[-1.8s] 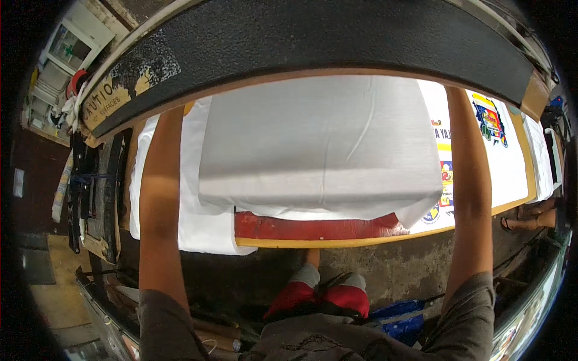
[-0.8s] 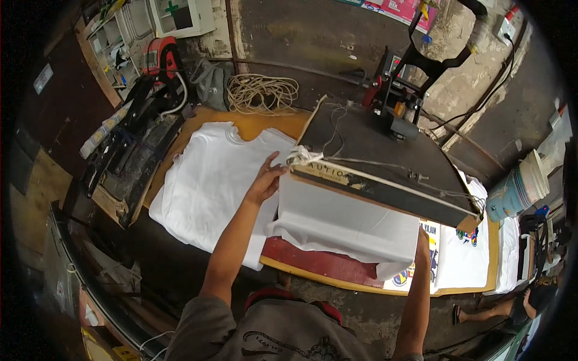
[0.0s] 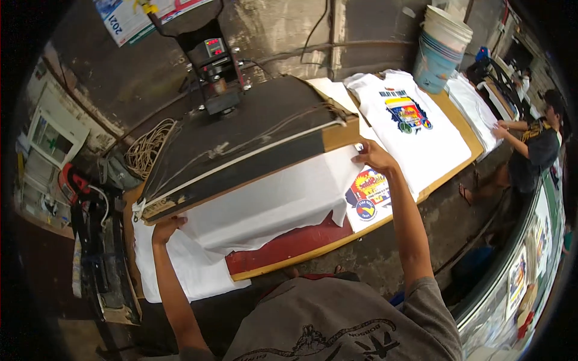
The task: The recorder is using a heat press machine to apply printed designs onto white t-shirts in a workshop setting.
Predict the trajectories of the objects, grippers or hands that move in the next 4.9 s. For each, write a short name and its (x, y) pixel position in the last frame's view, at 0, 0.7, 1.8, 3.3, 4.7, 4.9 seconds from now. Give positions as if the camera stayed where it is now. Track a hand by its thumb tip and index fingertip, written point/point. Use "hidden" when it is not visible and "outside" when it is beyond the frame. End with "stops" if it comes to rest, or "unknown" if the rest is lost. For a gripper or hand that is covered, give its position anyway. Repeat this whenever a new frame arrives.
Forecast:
white t-shirt: (266, 206) (261, 212) (243, 232) (275, 233) stops
printed transfer paper sheet: (368, 191) (368, 191) (368, 191) (425, 212) (262, 200) (256, 181)
left hand: (186, 221)/(183, 208) (185, 210)/(182, 197) (205, 254)/(203, 229) (383, 241)/(363, 220) (219, 225)/(208, 208) (215, 201)/(207, 185)
right hand: (355, 161)/(346, 137) (372, 162)/(367, 150) (363, 180)/(358, 175) (456, 221)/(454, 210) (331, 190)/(327, 176) (317, 169)/(315, 156)

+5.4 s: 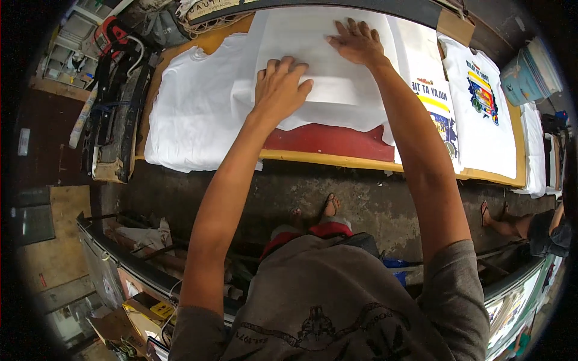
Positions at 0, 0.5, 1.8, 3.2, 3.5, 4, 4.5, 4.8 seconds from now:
black heat press lid with lever handle: (397, 7) (397, 7) (397, 7) (397, 7) outside (327, 34) (331, 44) (333, 47)
left hand: (309, 82)/(305, 66) (341, 78)/(339, 59) (286, 112)/(282, 81) (250, 133)/(237, 124) (239, 184)/(229, 176) (220, 82)/(216, 66) (355, 14)/(357, 12) (352, 24)/(359, 22)
right hand: (329, 37)/(340, 19) (383, 77)/(389, 61) (372, 111)/(386, 85) unknown

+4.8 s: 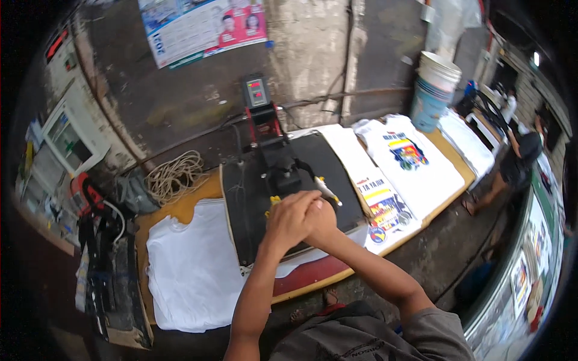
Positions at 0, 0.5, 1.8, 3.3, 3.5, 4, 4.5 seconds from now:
black heat press lid with lever handle: (289, 197) (289, 194) (269, 195) (275, 193) stops
left hand: (317, 203)/(317, 194) (303, 191)/(302, 182) (288, 194)/(276, 189) (288, 185)/(278, 187) stops
right hand: (289, 218)/(293, 205) (304, 232)/(304, 215) (383, 248)/(378, 235) (359, 247)/(353, 235) stops

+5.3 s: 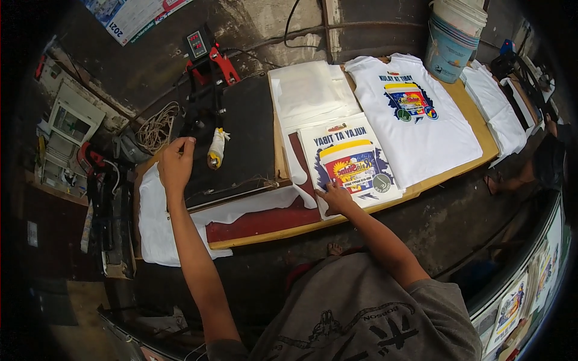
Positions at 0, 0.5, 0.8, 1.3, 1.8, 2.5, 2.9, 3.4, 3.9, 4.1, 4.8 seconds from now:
right hand: (328, 216)/(315, 191) (327, 218)/(316, 192) (327, 218)/(316, 192) (325, 217)/(316, 193) (320, 209)/(316, 188) (373, 196)/(375, 184) (373, 196)/(375, 183) (373, 196)/(376, 182) (373, 196)/(376, 183) (372, 196)/(376, 183) (364, 201)/(369, 182)

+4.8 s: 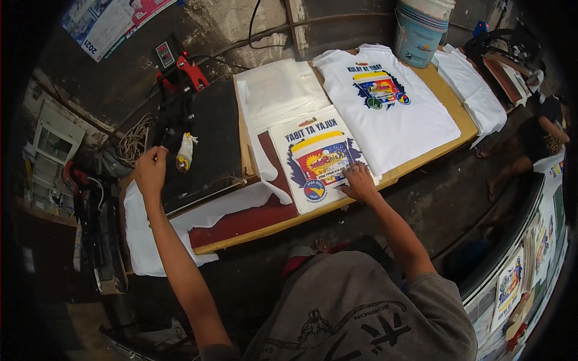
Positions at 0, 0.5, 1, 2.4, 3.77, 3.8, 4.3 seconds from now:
right hand: (340, 192)/(343, 172) (340, 202)/(332, 185) (341, 201)/(333, 188) stops

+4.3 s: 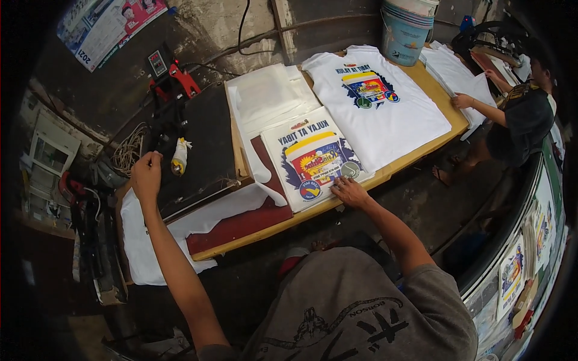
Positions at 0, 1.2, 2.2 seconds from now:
black heat press lid with lever handle: (193, 149) (192, 150) (180, 158)

